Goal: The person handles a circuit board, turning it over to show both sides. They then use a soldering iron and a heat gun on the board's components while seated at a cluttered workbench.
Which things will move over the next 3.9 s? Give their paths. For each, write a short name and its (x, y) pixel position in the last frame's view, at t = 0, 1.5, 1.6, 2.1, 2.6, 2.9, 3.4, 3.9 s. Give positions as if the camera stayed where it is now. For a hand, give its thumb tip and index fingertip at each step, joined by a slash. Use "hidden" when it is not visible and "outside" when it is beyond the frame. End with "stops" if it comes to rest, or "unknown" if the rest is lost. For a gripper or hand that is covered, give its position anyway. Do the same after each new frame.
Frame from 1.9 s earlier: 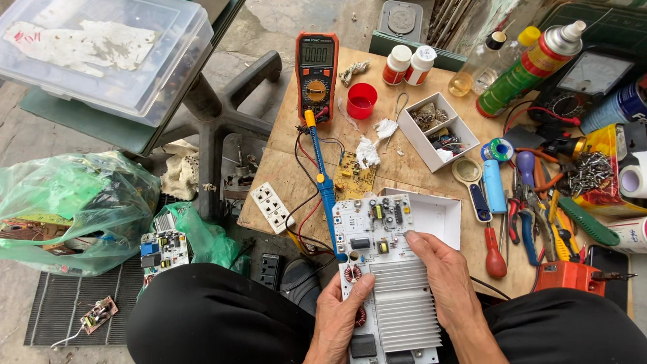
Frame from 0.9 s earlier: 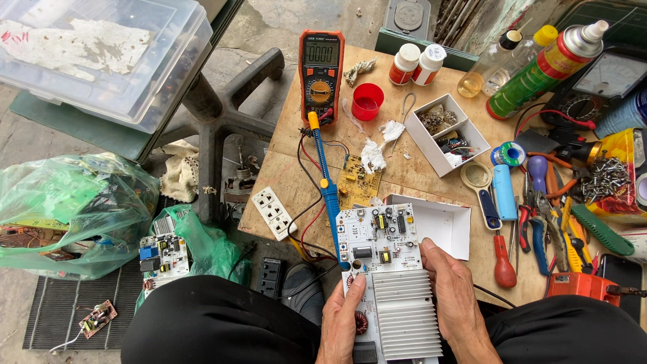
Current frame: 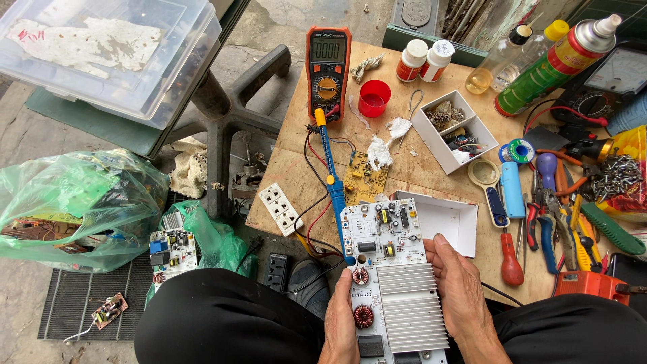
white circuit board with large heatsink and black capacitors: (393, 283) (91, 197) (91, 213) (68, 240) (103, 219) outside (206, 246) (184, 218)
empty white cardboard box: (442, 222) (458, 218) (461, 217) (447, 210) stops
left hand: (345, 275)/(361, 269) (32, 226)/(51, 217) (18, 237)/(44, 232) outside/(18, 244) (29, 244)/(40, 241) outside (144, 277)/(157, 265) (118, 257)/(125, 255)
right hand: (440, 243)/(417, 247) (412, 241)/(421, 225) (407, 238)/(423, 216) (375, 235)/(378, 199) (391, 225)/(385, 196) (382, 201)/(383, 201) (232, 262)/(241, 242) (208, 260)/(202, 240)

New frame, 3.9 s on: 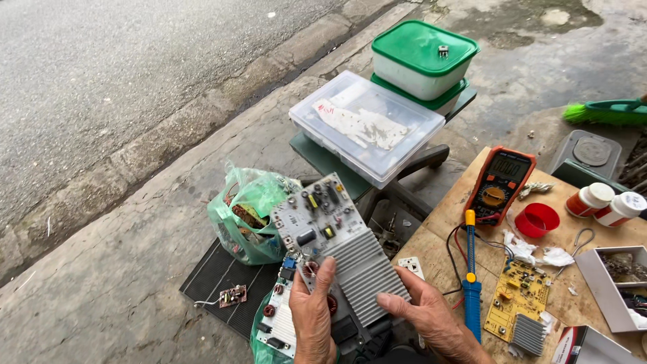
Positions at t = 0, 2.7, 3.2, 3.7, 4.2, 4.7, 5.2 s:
white circuit board with large heatsink and black capacitors: (339, 253) (370, 108) stops
white circuit board with heatsink and blue relay: (283, 308) (294, 298) (303, 307) (277, 253) (557, 233) outside outside
left hand: (329, 264)/(325, 264) (287, 281)/(278, 280) (302, 295)/(293, 290) (266, 286)/(248, 280) (504, 242)/(478, 219) (612, 286)/(574, 260) (629, 320)/(579, 284)
right hand: (381, 298)/(370, 279) outside outside outside outside (631, 335)/outside outside

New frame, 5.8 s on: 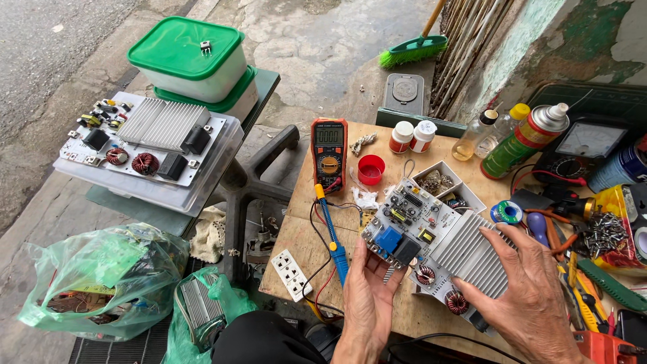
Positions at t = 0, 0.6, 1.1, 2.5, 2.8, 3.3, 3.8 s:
white circuit board with heatsink and blue relay: (440, 248) (446, 270) (442, 274) (441, 279) (441, 280) stops
left hand: (361, 245)/(377, 237) (366, 259)/(380, 256) (364, 263)/(376, 263) (364, 270)/(375, 270) (365, 272)/(376, 272) (365, 276)/(377, 275) (360, 274)/(379, 271)
right hand: (461, 288)/(487, 233) (463, 304)/(484, 250) (459, 305)/(476, 250) (456, 307)/(469, 253) stops

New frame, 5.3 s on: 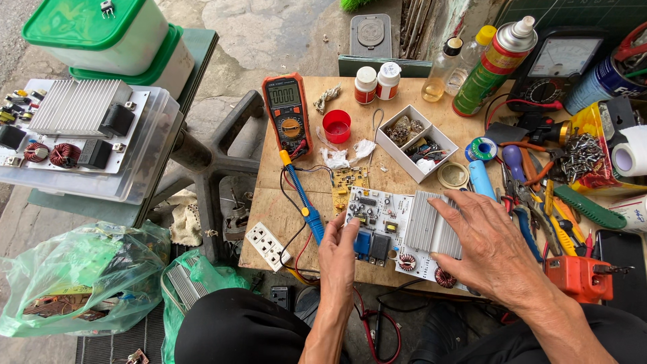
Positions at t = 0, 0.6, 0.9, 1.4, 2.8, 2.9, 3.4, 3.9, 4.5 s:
left hand: (355, 226)/(352, 216) (344, 240)/(349, 230) (340, 240)/(349, 231) (333, 233)/(343, 229) (339, 235)/(352, 231) (340, 235)/(352, 231) (340, 236)/(351, 234) stops
right hand: (437, 261)/(433, 204) (446, 249)/(432, 192) (443, 252)/(427, 193) (436, 257)/(421, 199) (441, 259)/(426, 199) stops

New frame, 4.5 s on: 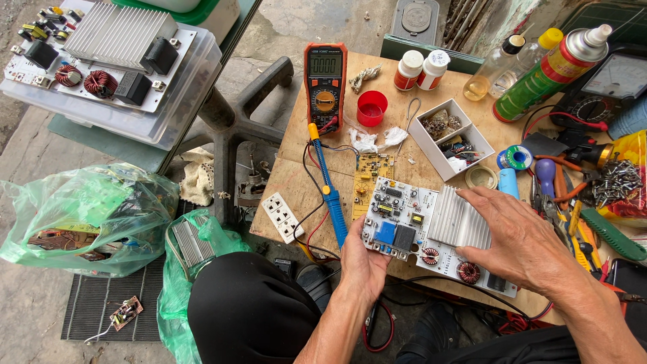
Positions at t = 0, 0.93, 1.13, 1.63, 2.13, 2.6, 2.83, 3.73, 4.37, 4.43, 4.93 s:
white circuit board with heatsink and blue relay: (439, 233) (442, 225) (438, 223) (439, 224) (446, 224) (449, 226) (467, 224) (468, 232) stops
left hand: (366, 221)/(373, 220) (366, 221)/(377, 218) (366, 224)/(376, 220) (371, 225)/(382, 223) (392, 214)/(376, 208) (395, 216)/(375, 201) (397, 234)/(378, 206) (390, 236)/(381, 217) stops
right hand: (463, 256)/(462, 196) (465, 248)/(458, 190) (461, 244)/(451, 189) (467, 233)/(463, 183) (539, 219)/(528, 218) (502, 225)/(525, 221) (536, 259)/(564, 234) (546, 286)/(569, 252) (536, 284)/(570, 245) (535, 283)/(571, 249) (538, 279)/(572, 252)

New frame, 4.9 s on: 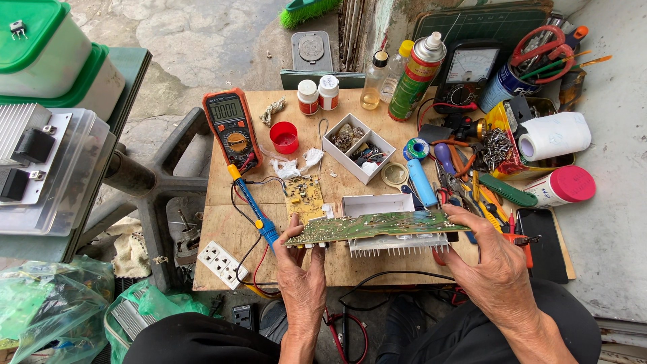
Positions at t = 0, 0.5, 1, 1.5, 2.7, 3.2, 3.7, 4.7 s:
white circuit board with heatsink and blue relay: (376, 229) (376, 229) (376, 229) (377, 228) (375, 229) (372, 217) stops
left hand: (318, 248)/(304, 235) (316, 250)/(302, 234) (316, 249)/(299, 235) (315, 250)/(299, 236) (317, 249)/(300, 237) (324, 246)/(296, 227) (316, 243)/(307, 232) (319, 253)/(317, 246)
right hand: (444, 250)/(455, 220) (444, 252)/(455, 220) (443, 253)/(454, 219) (442, 254)/(456, 218) (444, 250)/(452, 217) (428, 224)/(446, 178) (411, 173)/(405, 179) (436, 186)/(425, 179)

